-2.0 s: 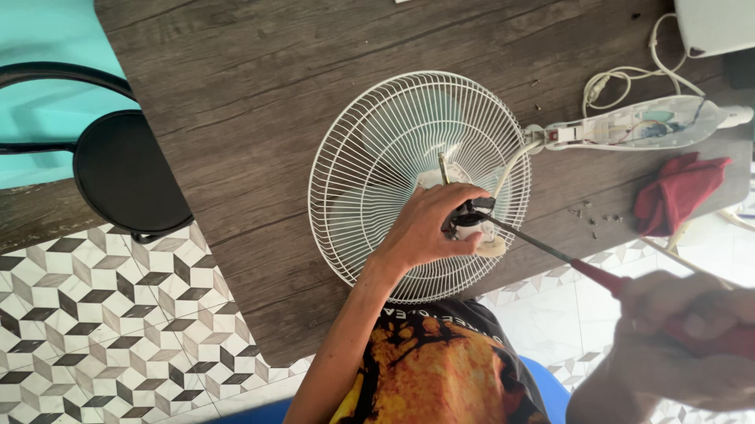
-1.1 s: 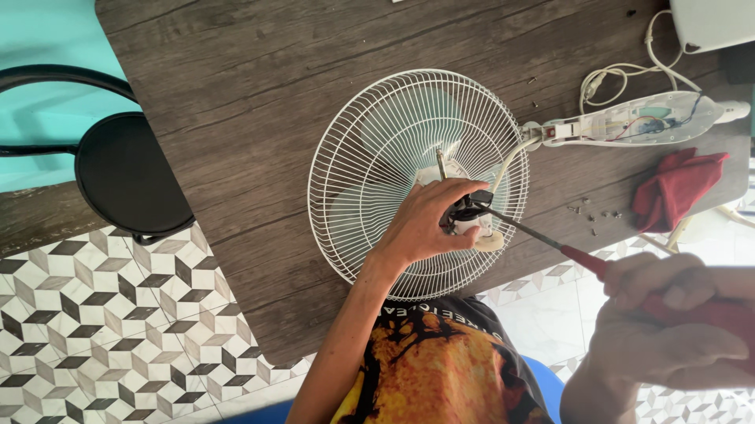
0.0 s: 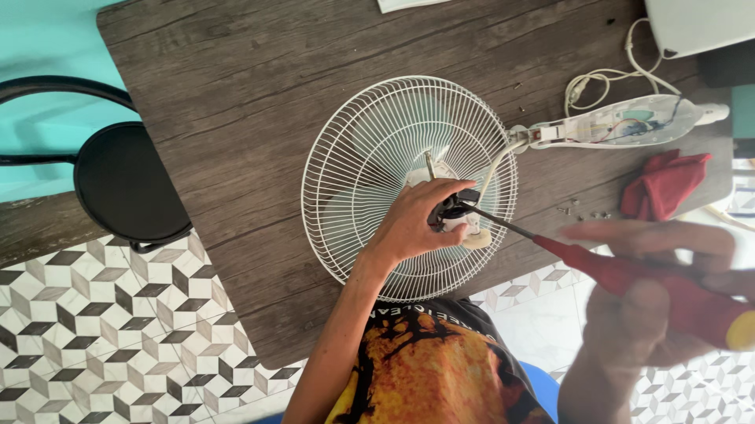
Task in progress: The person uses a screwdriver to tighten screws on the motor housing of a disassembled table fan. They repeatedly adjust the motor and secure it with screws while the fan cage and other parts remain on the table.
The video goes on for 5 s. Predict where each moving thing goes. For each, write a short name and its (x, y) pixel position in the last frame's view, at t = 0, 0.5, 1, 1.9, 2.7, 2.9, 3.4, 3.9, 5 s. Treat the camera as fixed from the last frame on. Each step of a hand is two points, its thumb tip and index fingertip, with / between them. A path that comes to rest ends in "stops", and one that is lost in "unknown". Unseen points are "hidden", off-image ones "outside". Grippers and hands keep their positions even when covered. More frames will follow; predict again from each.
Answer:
red screwdriver with yellow cap: (602, 269) (620, 255) (606, 240) (583, 233) (641, 256) (650, 252) (637, 232) (515, 202) (493, 207)
small black capacitor with wires: (466, 198) (469, 200) (468, 200) (463, 197) (451, 192) (425, 195) (429, 206) (414, 207) (411, 204)
left hand: (468, 237)/(471, 186) (459, 203)/(473, 195) (462, 201)/(474, 195) (460, 195)/(472, 189) (449, 198)/(458, 186) (417, 191)/(435, 186) (458, 202)/(460, 192) (434, 195)/(432, 188) (425, 187)/(422, 184)
right hand: (658, 284)/(716, 261) (700, 271)/(724, 239) (699, 246)/(688, 228) (677, 215)/(669, 215) outside/(717, 300) outside/(721, 300) outside/(720, 257) (509, 215)/(500, 189) (469, 208)/(469, 200)

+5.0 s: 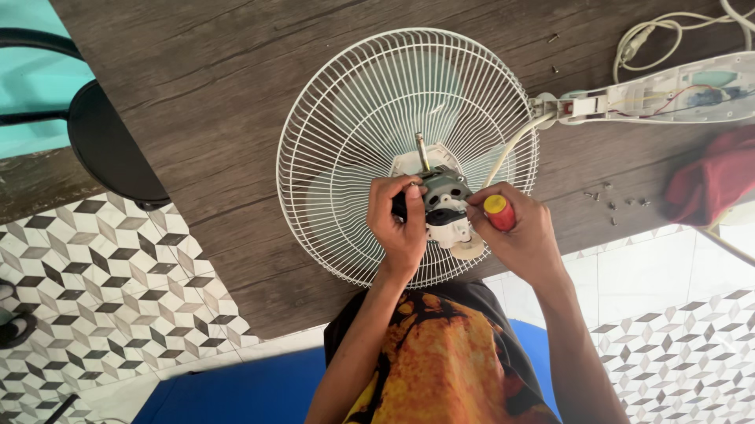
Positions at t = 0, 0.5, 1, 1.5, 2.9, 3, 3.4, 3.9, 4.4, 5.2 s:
red screwdriver with yellow cap: (500, 213) (491, 194) (493, 195) (499, 199) (475, 188) (469, 183) (464, 174) (680, 167) (633, 279) (611, 304)
left hand: (417, 187)/(416, 180) (439, 190)/(437, 194) (441, 191)/(440, 178) (470, 269)/(448, 194) (443, 248)/(435, 203) (442, 250)/(434, 204) (437, 249)/(431, 204) (438, 244)/(438, 198) stops
right hand: (470, 212)/(474, 201) (454, 202)/(456, 180) (457, 200)/(463, 179) (467, 196)/(470, 181) (466, 204)/(457, 179) (458, 203)/(453, 178) (440, 205)/(449, 174) (606, 167)/(632, 161) outside (748, 393)/(747, 393)

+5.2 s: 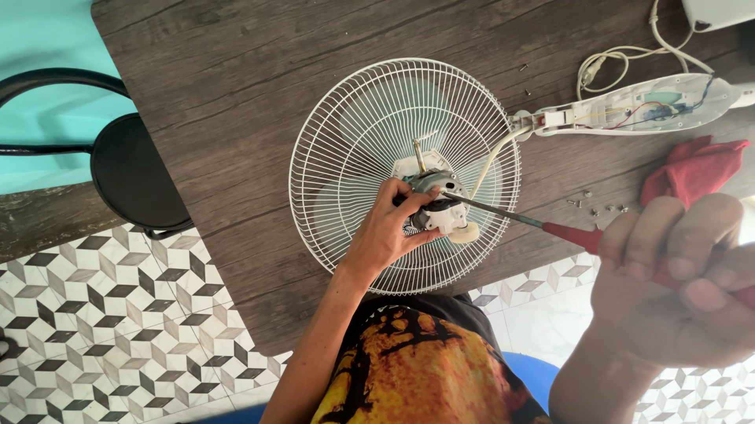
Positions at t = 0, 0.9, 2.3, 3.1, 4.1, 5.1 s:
red screwdriver with yellow cap: (587, 240) (595, 192) (646, 193) (702, 293) (624, 91) (594, 116)
small black capacitor with wires: (400, 200) (399, 197) (399, 191) (399, 191) (397, 220) (405, 199)
left hand: (440, 240)/(438, 199) (441, 238)/(436, 197) (441, 233)/(434, 191) (437, 224)/(431, 177) (414, 233)/(401, 201) (417, 210)/(408, 186)
right hand: (706, 292)/(703, 287) (681, 213)/(649, 142) (616, 144)/(702, 151) outside (538, 90)/(559, 76) (566, 119)/(576, 104)

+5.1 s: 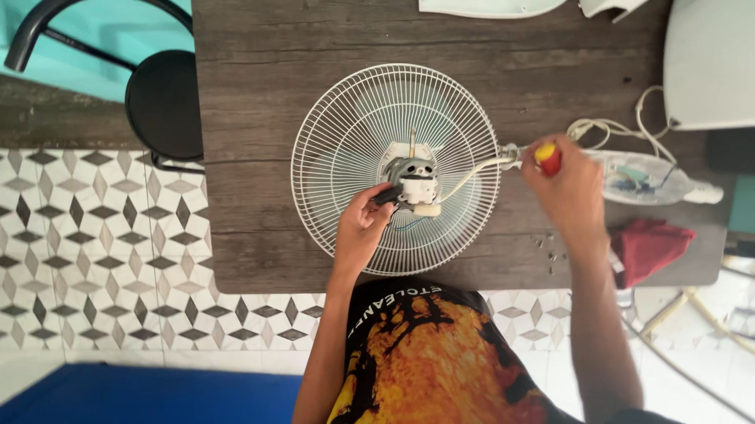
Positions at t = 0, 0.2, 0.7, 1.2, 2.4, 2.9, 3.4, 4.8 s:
red screwdriver with yellow cap: (549, 160) (504, 224) (442, 261) (432, 259) (428, 273) (432, 267) (434, 261) (448, 252)
small black capacitor with wires: (386, 196) (395, 194) (390, 196) (401, 202) (394, 235) (391, 248) (393, 255) (395, 197)
left hand: (393, 206)/(392, 186) (390, 205)/(394, 189) (390, 207)/(396, 184) (401, 218)/(399, 201) (391, 251)/(395, 231) (385, 262)/(395, 242) (387, 270)/(399, 249) (399, 207)/(394, 195)
right hand: (527, 157)/(537, 148) (475, 211)/(485, 208) (419, 247)/(425, 245) (415, 236)/(423, 234) (404, 249)/(428, 241) (398, 259)/(421, 247) (397, 261)/(411, 243) (429, 231)/(446, 226)

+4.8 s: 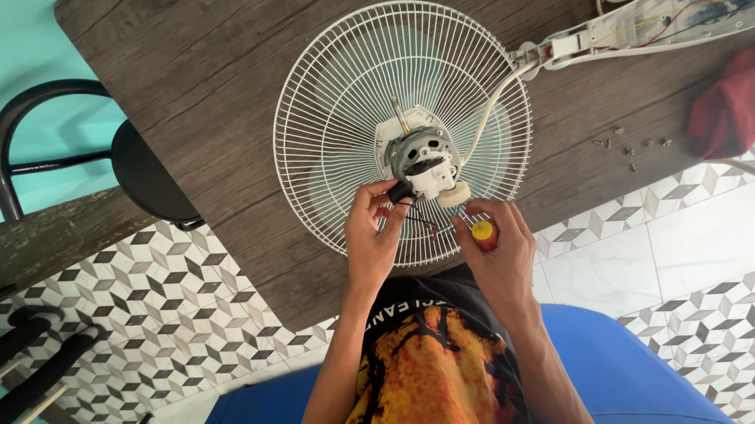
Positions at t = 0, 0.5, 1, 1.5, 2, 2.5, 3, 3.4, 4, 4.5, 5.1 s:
red screwdriver with yellow cap: (485, 237) (485, 237) (495, 250) (444, 240) (443, 248) (439, 244) (444, 241) (629, 326) (579, 337) (559, 327) (534, 366)
small black capacitor with wires: (400, 191) (399, 196) (401, 195) (405, 189) (407, 189) (406, 191) (414, 193) (417, 189) (416, 187) (417, 184) (419, 182)
left hand: (408, 203)/(398, 188) (409, 202)/(392, 195) (418, 198)/(397, 165) (420, 191)/(409, 159) (423, 191)/(409, 164) (421, 192)/(406, 164) (412, 196)/(405, 164) (415, 189)/(409, 157) (418, 187)/(412, 156) stops
right hand: (454, 219)/(471, 206) (458, 220)/(472, 203) (463, 234)/(477, 223) (423, 227)/(430, 198) (412, 231)/(429, 213) (413, 226)/(432, 214) (412, 224)/(438, 215) (680, 351)/(746, 368) (663, 389)/(698, 398) (616, 357)/(657, 371) (550, 397)/(596, 373)

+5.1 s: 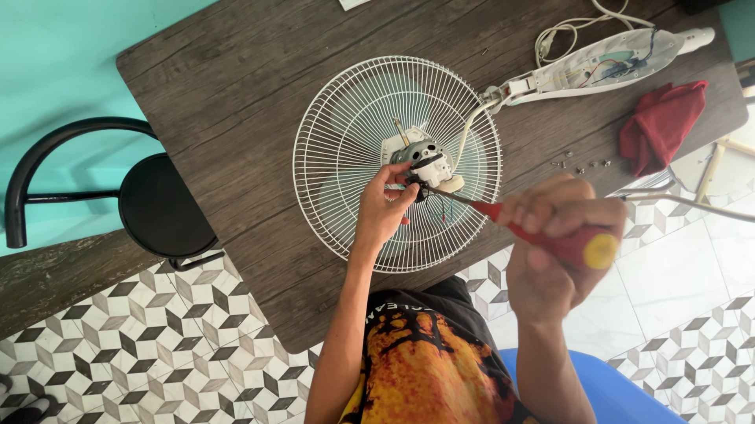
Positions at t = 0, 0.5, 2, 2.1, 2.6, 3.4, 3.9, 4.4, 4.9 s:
red screwdriver with yellow cap: (525, 226) (532, 239) (508, 194) (519, 194) (514, 201) (529, 209) (532, 202) (526, 212) (519, 216)
right hand: (539, 241)/(567, 221) (513, 238)/(559, 225) (503, 206)/(523, 161) (499, 190)/(533, 162) (502, 205)/(536, 172) (498, 191)/(540, 170) (502, 174)/(553, 164) (495, 184)/(540, 178) (484, 198)/(536, 190)

